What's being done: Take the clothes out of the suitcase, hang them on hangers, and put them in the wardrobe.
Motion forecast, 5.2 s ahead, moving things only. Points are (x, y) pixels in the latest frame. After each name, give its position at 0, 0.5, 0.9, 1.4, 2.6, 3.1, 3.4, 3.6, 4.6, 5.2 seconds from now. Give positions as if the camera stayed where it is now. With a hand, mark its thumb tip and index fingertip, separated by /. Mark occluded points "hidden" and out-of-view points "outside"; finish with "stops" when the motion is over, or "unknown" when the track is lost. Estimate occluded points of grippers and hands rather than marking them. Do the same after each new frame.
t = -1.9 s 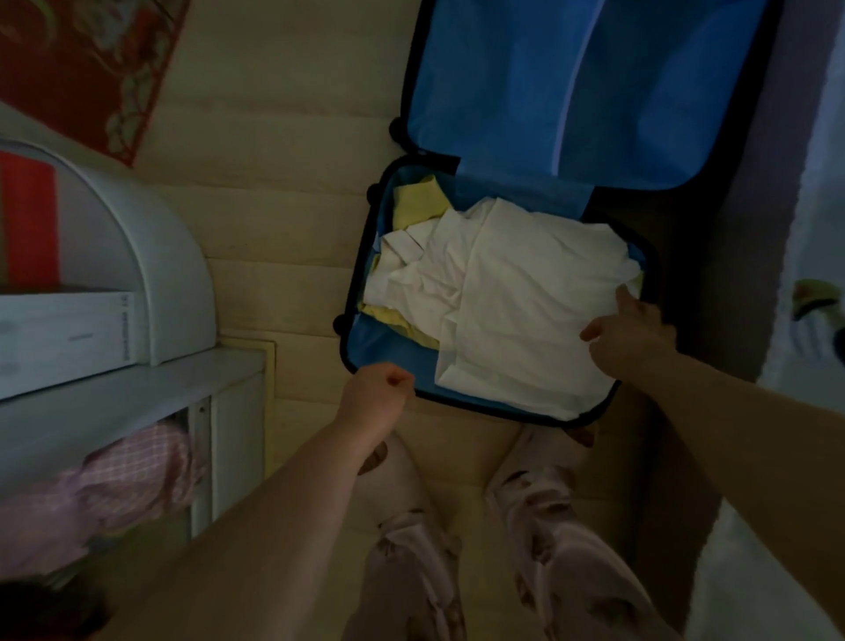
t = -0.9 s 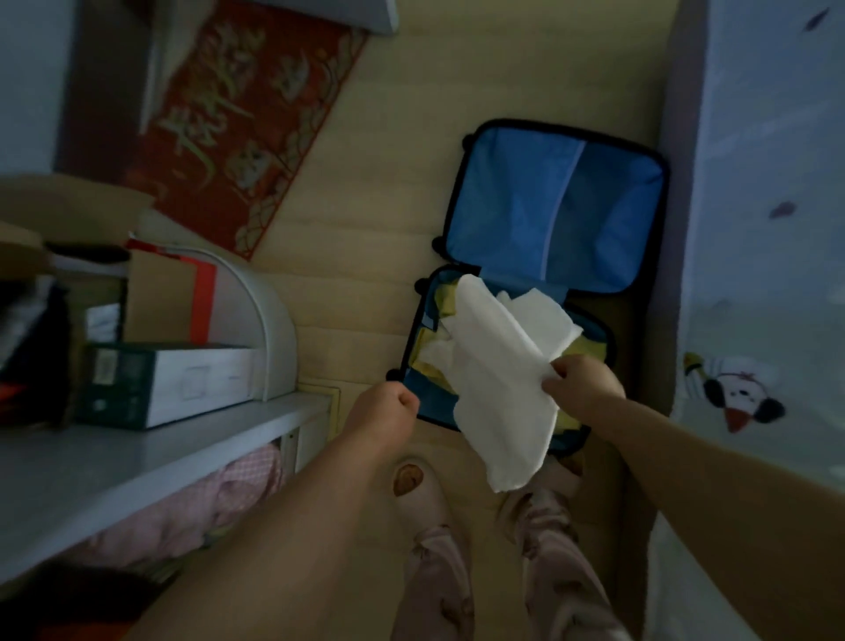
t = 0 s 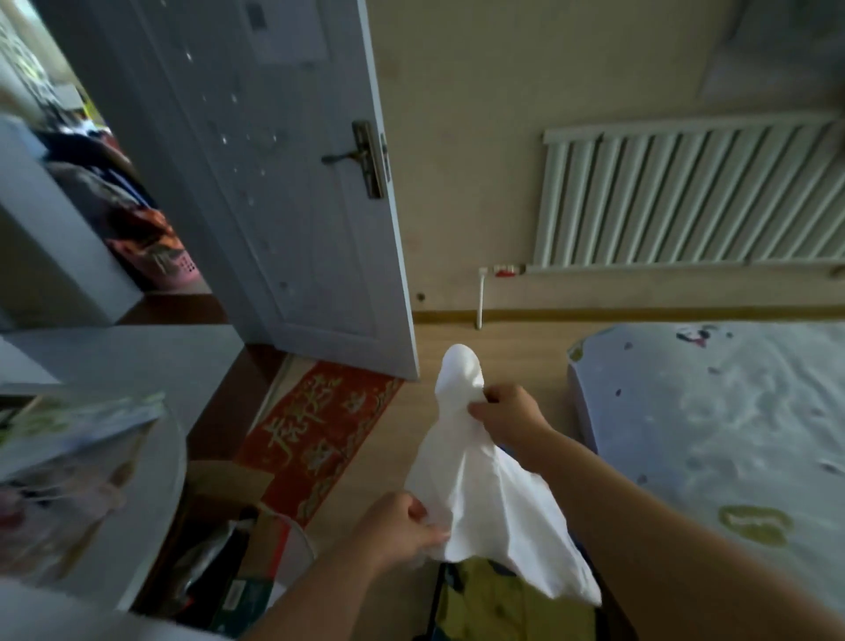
white shirt: (488, 489) (409, 400) (396, 393) (374, 458) (473, 503) (385, 567) (305, 624) outside outside outside
left hand: (453, 530)/(427, 517) (414, 503)/(354, 479) (374, 419)/(373, 428) (301, 309)/(314, 306) (403, 452)/(375, 452) (156, 487)/(173, 469) unknown
right hand: (477, 411)/(480, 421) (420, 230)/(409, 227) (414, 188)/(404, 178) (377, 352)/(399, 350) (338, 336)/(322, 346) (432, 450)/(413, 432) (278, 448)/(287, 454) outside/(34, 519) outside outside

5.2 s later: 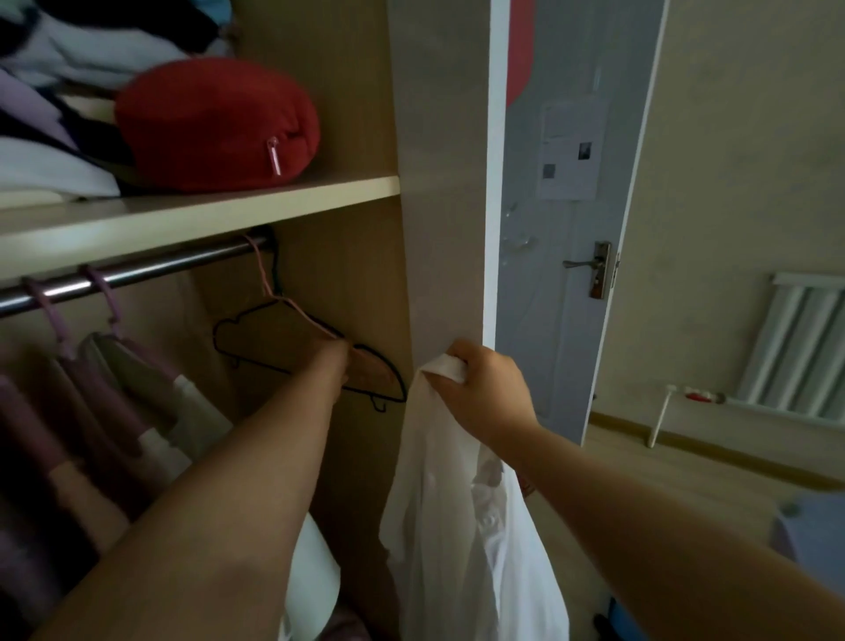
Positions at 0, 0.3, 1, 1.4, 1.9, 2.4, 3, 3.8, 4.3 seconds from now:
white shirt: (465, 522) (475, 531) (585, 591) outside outside outside outside outside outside
pink hanger: (288, 320) (267, 309) (342, 359) (496, 452) (647, 526) (737, 553) (832, 564) outside outside
left hand: (348, 339)/(341, 344) (332, 334)/(328, 331) (421, 381)/(423, 380) (566, 448)/(570, 455) (720, 513)/(739, 524) (685, 513)/(672, 516) (782, 501)/(800, 518) outside/(829, 461) (785, 600)/(742, 586)
right hand: (429, 362)/(439, 360) (436, 374)/(445, 371) (541, 405)/(543, 420) (645, 444)/(642, 458) (807, 545)/(822, 558) outside outside outside outside

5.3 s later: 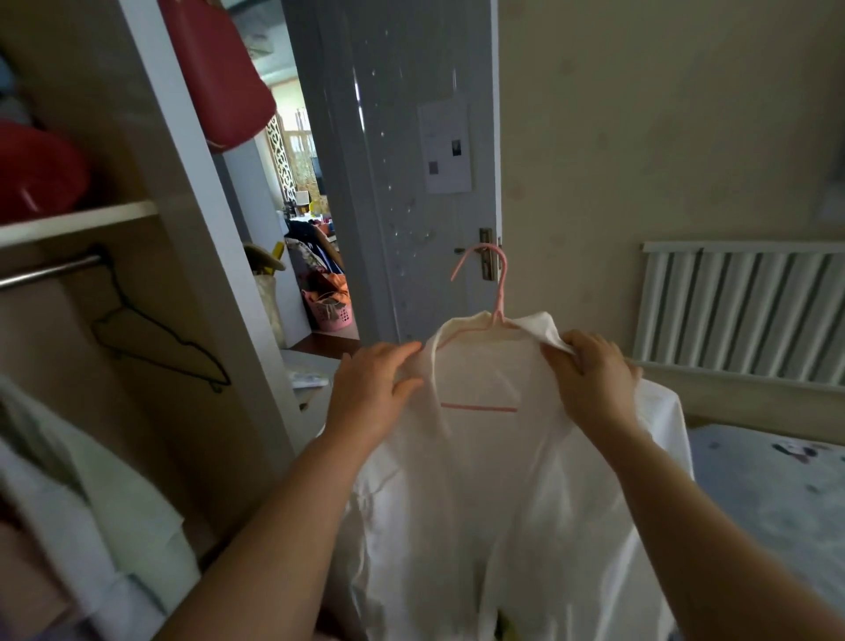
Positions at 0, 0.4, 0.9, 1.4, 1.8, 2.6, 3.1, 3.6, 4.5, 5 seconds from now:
white shirt: (502, 489) (501, 474) (476, 473) (429, 489) (293, 495) (142, 439) (127, 434) (125, 455) (116, 445) (116, 445)
pink hanger: (491, 363) (491, 361) (475, 357) (393, 378) (239, 378) (34, 325) outside outside outside hidden
left hand: (419, 377)/(414, 345) (418, 354)/(413, 355) (408, 359)/(408, 361) (344, 376)/(332, 364) (204, 388)/(209, 374) (40, 346)/(45, 333) outside (15, 336)/(35, 329) (295, 454)/(290, 475) (426, 524)/(423, 535)
right hand: (551, 340)/(553, 341) (561, 353)/(559, 332) (521, 339)/(525, 314) (430, 355)/(434, 368) (303, 371)/(276, 371) (103, 333)/(92, 323) (63, 335)/(52, 326) (86, 349)/(87, 351) (362, 472)/(351, 469) (538, 542)/(527, 539)

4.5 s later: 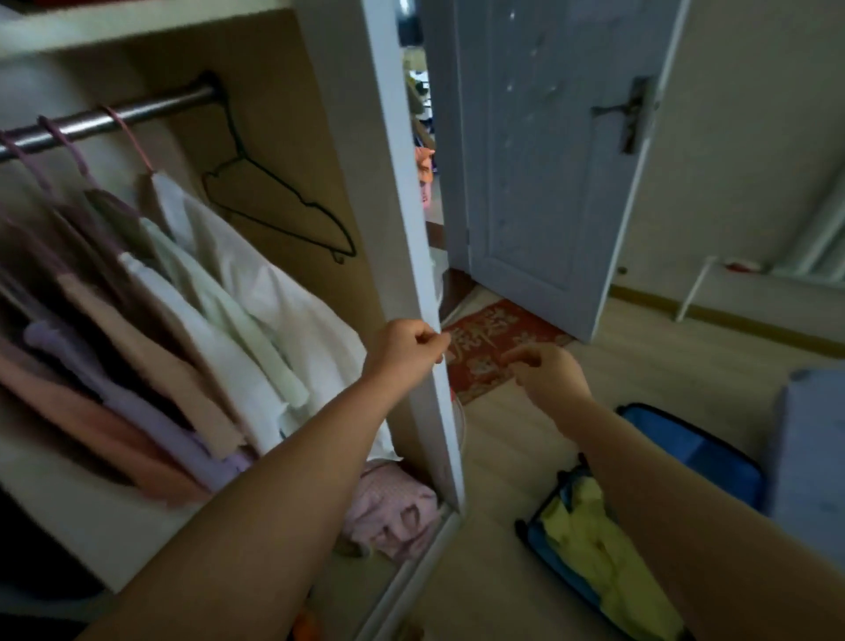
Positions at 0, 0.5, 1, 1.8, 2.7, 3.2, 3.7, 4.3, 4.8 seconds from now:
yellow shirt: (607, 562) (607, 562) (607, 562) (607, 562) (607, 562) (624, 550) (658, 509) (657, 371) (617, 275)
left hand: (446, 336)/(441, 356) (570, 423)/(568, 433) (575, 438)/(578, 446) (589, 517)/(591, 523) (579, 533)/(579, 537) (588, 526)/(589, 533) (613, 481)/(599, 469) (656, 347)/(648, 344) (606, 160)/(606, 159)
right hand: (514, 363)/(501, 359) (707, 462)/(689, 456) (687, 507)/(676, 500) (681, 591)/(681, 590) (646, 587)/(662, 613) (645, 566)/(655, 581) (665, 500)/(676, 513) (677, 335)/(687, 342) (689, 258)/(691, 261)

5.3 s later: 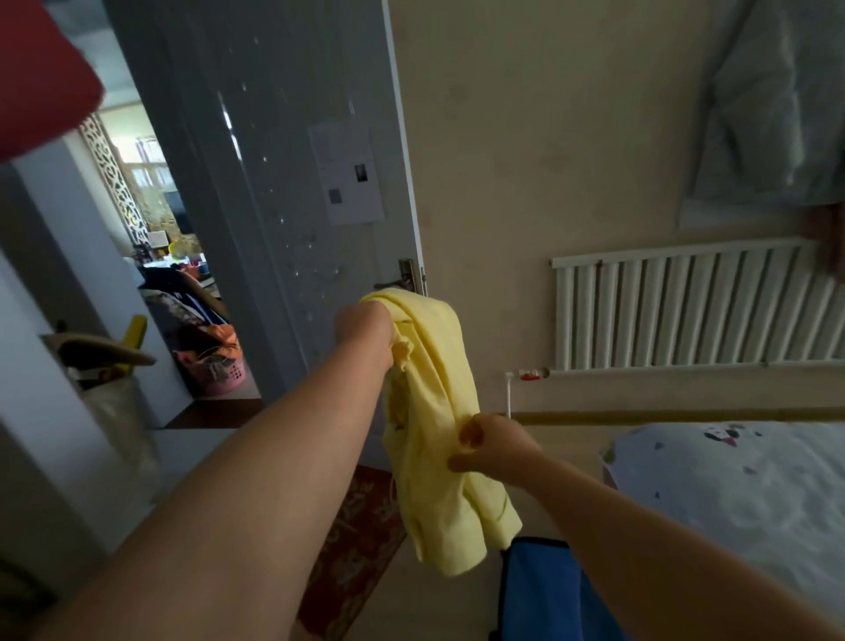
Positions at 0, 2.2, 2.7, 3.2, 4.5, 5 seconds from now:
yellow shirt: (438, 430) (455, 478) (505, 437) (523, 425) (488, 531) (518, 545)
left hand: (365, 321)/(369, 316) (420, 335)/(426, 342) (449, 402)/(434, 360) (487, 364)/(499, 375) (529, 461)/(476, 476) (424, 394)/(401, 413)
right hand: (446, 464)/(461, 441) (468, 297)/(481, 306) (451, 254)/(439, 263) (545, 225)/(540, 225) (447, 321)/(433, 331) (516, 441)/(502, 440)

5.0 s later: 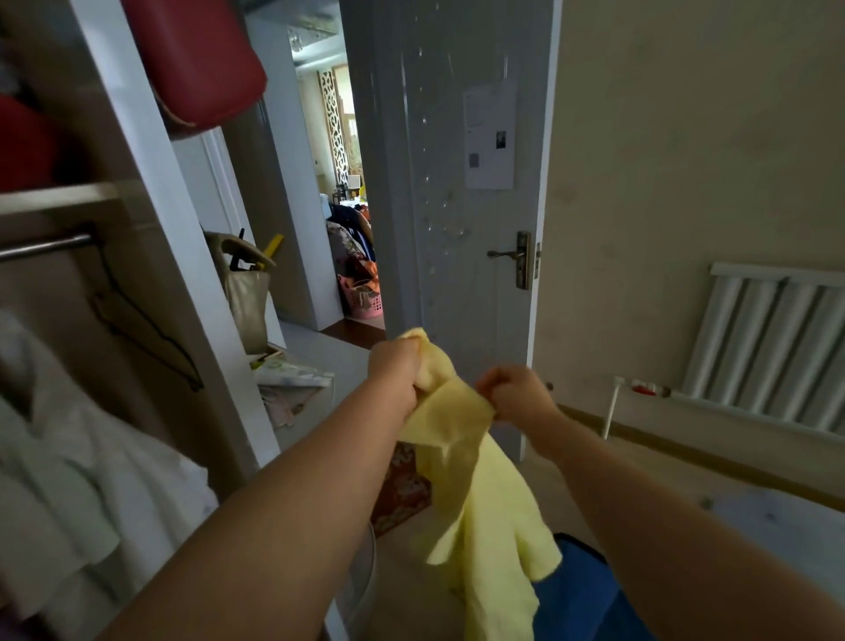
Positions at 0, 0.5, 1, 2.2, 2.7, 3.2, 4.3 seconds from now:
yellow shirt: (482, 489) (414, 470) (437, 483) (213, 502) (180, 465) (165, 464) outside
dark green hanger: (139, 330) (139, 330) (139, 330) (67, 334) (69, 325) (74, 316) (125, 504)
left hand: (428, 338)/(415, 349) (374, 325)/(367, 333) (388, 398)/(388, 388) (142, 365)/(148, 359) (167, 335)/(183, 335) (148, 314)/(156, 314) (269, 462)/(274, 470)
right hand: (496, 402)/(477, 393) (486, 389)/(474, 403) (391, 319)/(385, 337) (199, 341)/(183, 332) (198, 325)/(183, 309) (199, 322)/(183, 309) (286, 498)/(306, 486)

